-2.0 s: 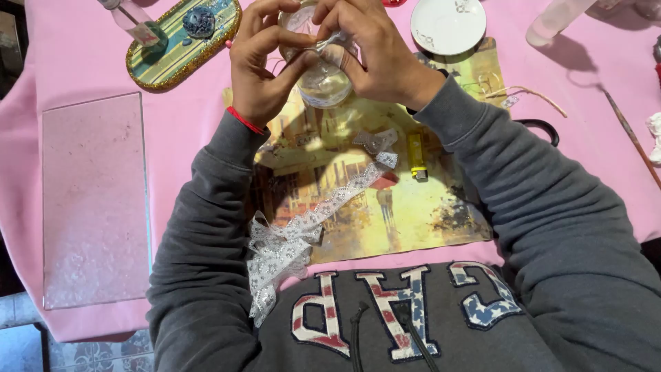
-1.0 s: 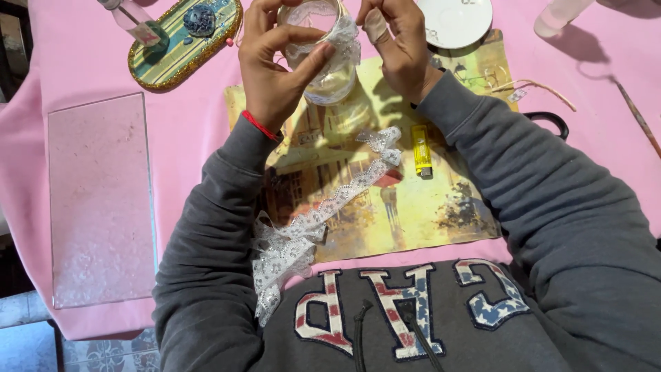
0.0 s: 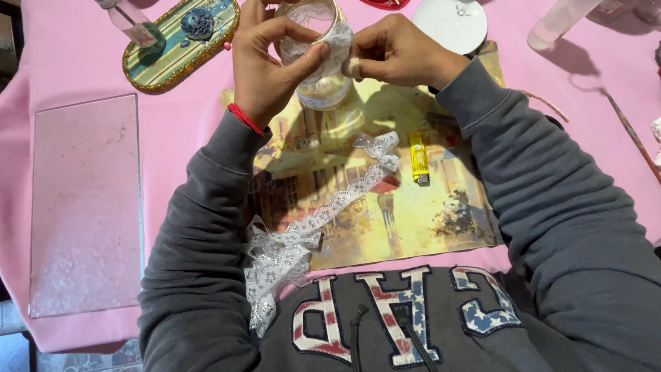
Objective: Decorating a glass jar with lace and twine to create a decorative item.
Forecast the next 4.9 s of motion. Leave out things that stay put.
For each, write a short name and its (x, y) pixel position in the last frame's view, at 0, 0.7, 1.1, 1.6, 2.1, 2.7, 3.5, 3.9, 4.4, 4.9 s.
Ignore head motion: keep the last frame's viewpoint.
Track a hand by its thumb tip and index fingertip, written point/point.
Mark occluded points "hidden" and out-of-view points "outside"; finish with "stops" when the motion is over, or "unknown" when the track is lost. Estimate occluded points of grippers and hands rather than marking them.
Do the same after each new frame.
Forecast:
black-handled scissors: (553, 122) (553, 122) (553, 122) (553, 122) (553, 122) (553, 122) (553, 122) (553, 122) (553, 122) (459, 118)
left hand: (329, 41)/(316, 41) (329, 42)/(317, 39) (327, 42)/(316, 42) (325, 43)/(315, 44) (327, 43)/(317, 44) (328, 42)/(316, 44) (331, 47)/(318, 41) (289, 48)/(260, 3) (311, 80)/(301, 89) (308, 91)/(305, 101)
right hand: (343, 70)/(347, 74) (338, 90)/(356, 93) (325, 103)/(352, 112) (336, 95)/(349, 95) (341, 126)/(337, 129) (320, 94)/(331, 99) (333, 109)/(346, 119) (375, 37)/(374, 35) (352, 73)/(346, 47) (468, 123)/(467, 114)

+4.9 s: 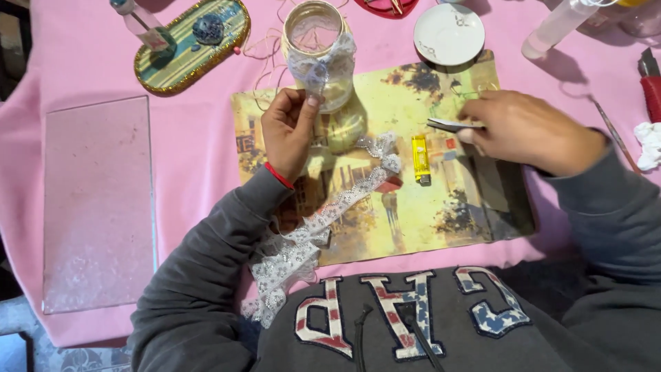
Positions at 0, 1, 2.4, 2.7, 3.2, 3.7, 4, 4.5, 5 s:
black-handled scissors: (460, 126) (530, 140) (530, 140) (530, 140) (530, 140) (480, 138) (500, 141) (462, 121) (393, 127)
left hand: (314, 98)/(310, 107) (314, 101)/(312, 107) (311, 88)/(312, 95) (309, 87)/(311, 94) (317, 90)/(313, 89) (310, 86)/(316, 94) (313, 91)/(315, 98) (311, 92)/(317, 101) (314, 92)/(321, 98)
right hand: (466, 133)/(466, 125) (346, 78)/(331, 50) (325, 62)/(309, 33) (324, 65)/(324, 62) (399, 74)/(398, 74) (530, 163)/(491, 133) (531, 151)/(534, 139) (478, 144)/(473, 143) (420, 154)/(395, 132)

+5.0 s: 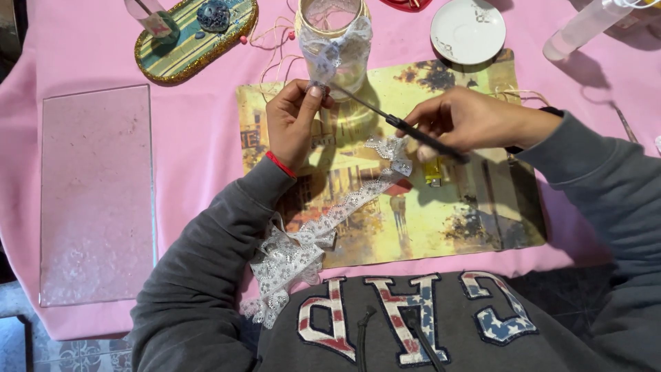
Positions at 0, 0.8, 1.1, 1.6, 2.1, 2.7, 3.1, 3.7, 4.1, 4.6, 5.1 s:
glass jar with lace bow and twine: (335, 45) (334, 41) (335, 42) (335, 44) (329, 44) (329, 44) (329, 44) (326, 50) (341, 70) stops
black-handled scissors: (401, 125) (384, 111) (361, 105) (355, 102) (367, 111) (472, 92) (392, 47) (402, 51) (405, 85) (404, 89) (452, 113)
left hand: (319, 87)/(326, 93) (318, 84)/(325, 91) (318, 87)/(325, 94) (319, 87)/(324, 94) (329, 115)/(332, 124) (390, 164)/(376, 161) (341, 90)/(342, 90) (354, 82)/(283, 22) (348, 124)/(302, 61) (352, 113)/(344, 114) (350, 116)/(344, 118)
right hand: (427, 154)/(402, 130) (385, 141)/(396, 125) (359, 135)/(368, 117) (354, 131)/(365, 113) (366, 138)/(378, 123) (449, 116)/(436, 81) (372, 56)/(380, 18) (377, 57)/(386, 21) (373, 109)/(384, 79) (371, 123)/(379, 96) (478, 132)/(447, 105)

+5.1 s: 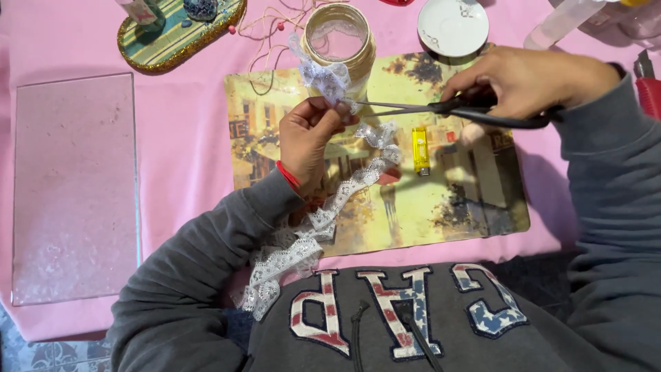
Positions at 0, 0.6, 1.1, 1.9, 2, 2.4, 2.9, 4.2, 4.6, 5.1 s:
black-handled scissors: (444, 107) (409, 82) (395, 80) (392, 81) (392, 81) (383, 83) (401, 88) (470, 113) stops
long white lace ribbon: (306, 236) (306, 236) (306, 236) (306, 236) (306, 236) (306, 236) (306, 236) (312, 233) (319, 212) (437, 126)
left hand: (344, 109)/(338, 111) (346, 114)/(347, 110) (345, 113)/(346, 108) (346, 112)/(347, 110) (345, 112)/(346, 111) (344, 111)/(347, 111) (375, 144)/(366, 145) (274, 267)/(299, 212) (289, 210)/(292, 206) (398, 175)/(414, 149)
right hand: (469, 127)/(438, 101) (431, 112)/(409, 80) (418, 113)/(398, 81) (416, 110)/(401, 77) (415, 114)/(398, 78) (405, 117)/(389, 82) (425, 115)/(400, 84) (372, 189)/(349, 161) (376, 166)/(364, 170) (442, 135)/(444, 117)

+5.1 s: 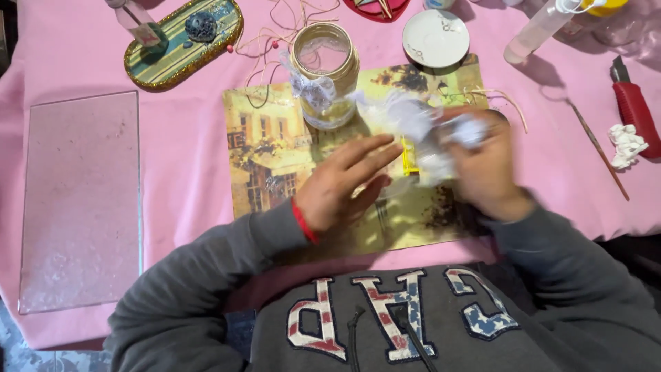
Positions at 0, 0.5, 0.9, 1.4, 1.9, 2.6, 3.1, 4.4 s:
glass jar with lace bow and twine: (325, 74) (325, 74) (325, 74) (333, 74) (334, 73) (337, 78) (344, 74) (334, 68)
long white lace ribbon: (423, 126) (602, 86) (605, 98) stops
left hand: (389, 176)/(403, 150) (321, 160)/(320, 162) (360, 172)/(365, 149) (347, 132)/(284, 62) (351, 74)/(337, 78) (337, 90)/(333, 87) (341, 82)/(335, 80) (316, 74)/(315, 12)
right hand: (433, 137)/(434, 120) (571, 88)/(588, 82) (486, 111)/(491, 89) (365, 94)/(360, 42) (361, 78)/(359, 57) (346, 90)/(343, 83) (348, 86)/(345, 78) (347, 80)/(342, 72)

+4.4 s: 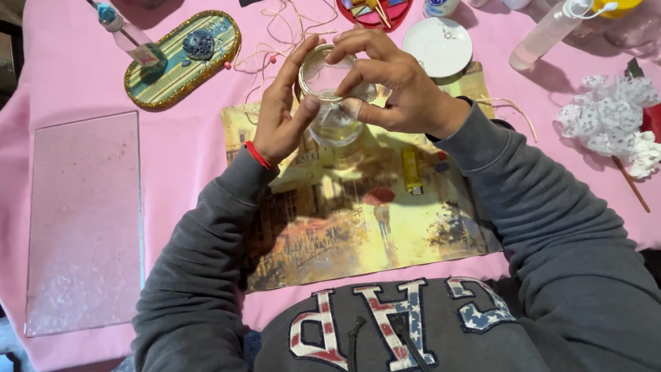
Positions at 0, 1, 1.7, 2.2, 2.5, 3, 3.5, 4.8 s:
left hand: (315, 99)/(313, 40) (308, 97)/(316, 41) (331, 108)/(317, 41) (330, 109)/(316, 42) (335, 118)/(316, 42) (331, 113)/(315, 43) stops

